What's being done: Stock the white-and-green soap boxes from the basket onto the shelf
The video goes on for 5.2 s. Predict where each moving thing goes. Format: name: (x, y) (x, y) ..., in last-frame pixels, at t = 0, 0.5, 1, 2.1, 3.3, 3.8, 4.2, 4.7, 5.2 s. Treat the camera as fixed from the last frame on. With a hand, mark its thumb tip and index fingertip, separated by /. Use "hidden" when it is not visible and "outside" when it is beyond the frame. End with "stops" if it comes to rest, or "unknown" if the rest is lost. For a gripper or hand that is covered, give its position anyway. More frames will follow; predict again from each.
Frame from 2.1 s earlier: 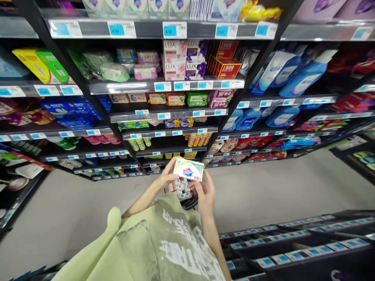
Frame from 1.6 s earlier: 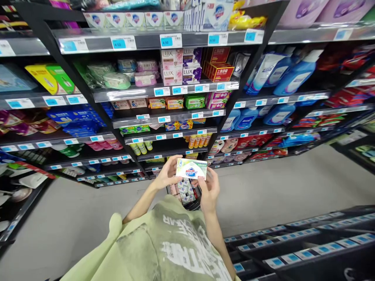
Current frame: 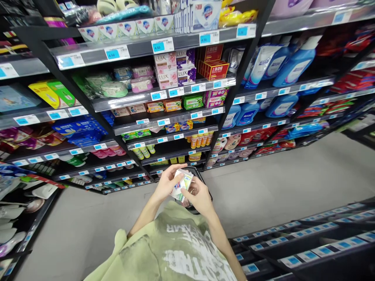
white-and-green soap box: (182, 185) (191, 176) (191, 176) (196, 173) (183, 175) (183, 175) (182, 176) (178, 184) (182, 185)
left hand: (184, 172)/(185, 166) (180, 172)/(183, 167) (180, 172)/(183, 167) (186, 178)/(186, 169) (169, 172)/(188, 171) (170, 171)/(188, 171) (168, 172)/(185, 169) stops
right hand: (181, 188)/(184, 181) (204, 174)/(195, 173) (204, 174)/(193, 173) (206, 174)/(201, 173) (188, 186)/(195, 170) (188, 186)/(195, 170) (187, 187)/(198, 168) (188, 189)/(189, 181) (191, 189)/(191, 182)

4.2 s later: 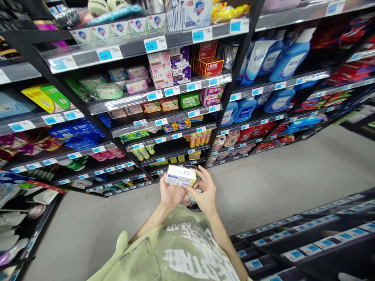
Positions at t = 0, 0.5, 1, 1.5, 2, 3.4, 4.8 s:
white-and-green soap box: (181, 176) (177, 184) (181, 185) (186, 181) (205, 181) (203, 188) (211, 194)
left hand: (167, 172)/(184, 168) (163, 174)/(183, 169) (165, 175)/(182, 169) (183, 196)/(171, 168) (197, 200)/(186, 180) (192, 189)/(192, 183) (204, 207)/(206, 201)
right hand: (186, 186)/(196, 167) (187, 188)/(187, 180) (191, 188)/(190, 182) (195, 203)/(194, 168) (225, 177)/(200, 164) (211, 202)/(208, 163) (229, 208)/(210, 174)

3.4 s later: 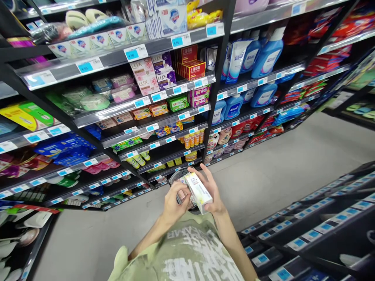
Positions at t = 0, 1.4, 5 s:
white-and-green soap box: (198, 191) (207, 197) hidden
left hand: (188, 193)/(188, 187) (202, 211)/(202, 205) unknown
right hand: (207, 205)/(201, 165) (225, 208)/(204, 175) unknown

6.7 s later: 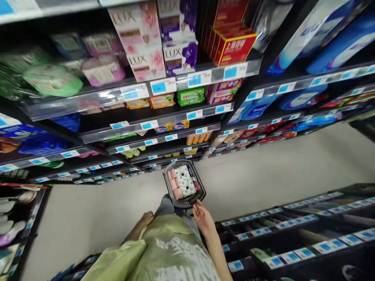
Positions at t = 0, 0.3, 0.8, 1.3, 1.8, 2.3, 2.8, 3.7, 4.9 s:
white-and-green soap box: hidden hidden hidden hidden hidden (186, 167) (182, 168) (181, 196) (193, 205)
left hand: (158, 216)/(158, 217) (158, 217)/(158, 218) (179, 201)/(181, 201) (174, 188)/(175, 189) (183, 172)/(184, 168) (186, 170)/(186, 164) (179, 168)/(184, 167) (177, 199)/(181, 194) (186, 209)/(193, 199)

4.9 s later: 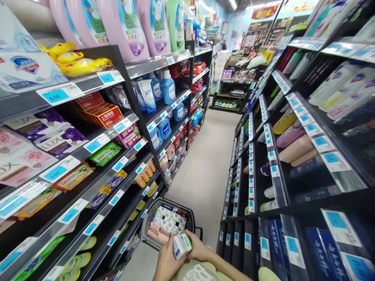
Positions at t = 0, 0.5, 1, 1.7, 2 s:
white-and-green soap box: (185, 243) (185, 238) (189, 258) outside outside
white-and-green soap box: (178, 247) (165, 257) outside outside outside
left hand: (183, 256)/(181, 236) (169, 250)/(164, 239) (161, 275)/(173, 253) outside/(184, 268) outside/(176, 266)
right hand: (184, 259)/(181, 239) (184, 256)/(185, 228) (198, 279)/(178, 230) outside/(172, 261) outside/(178, 264)

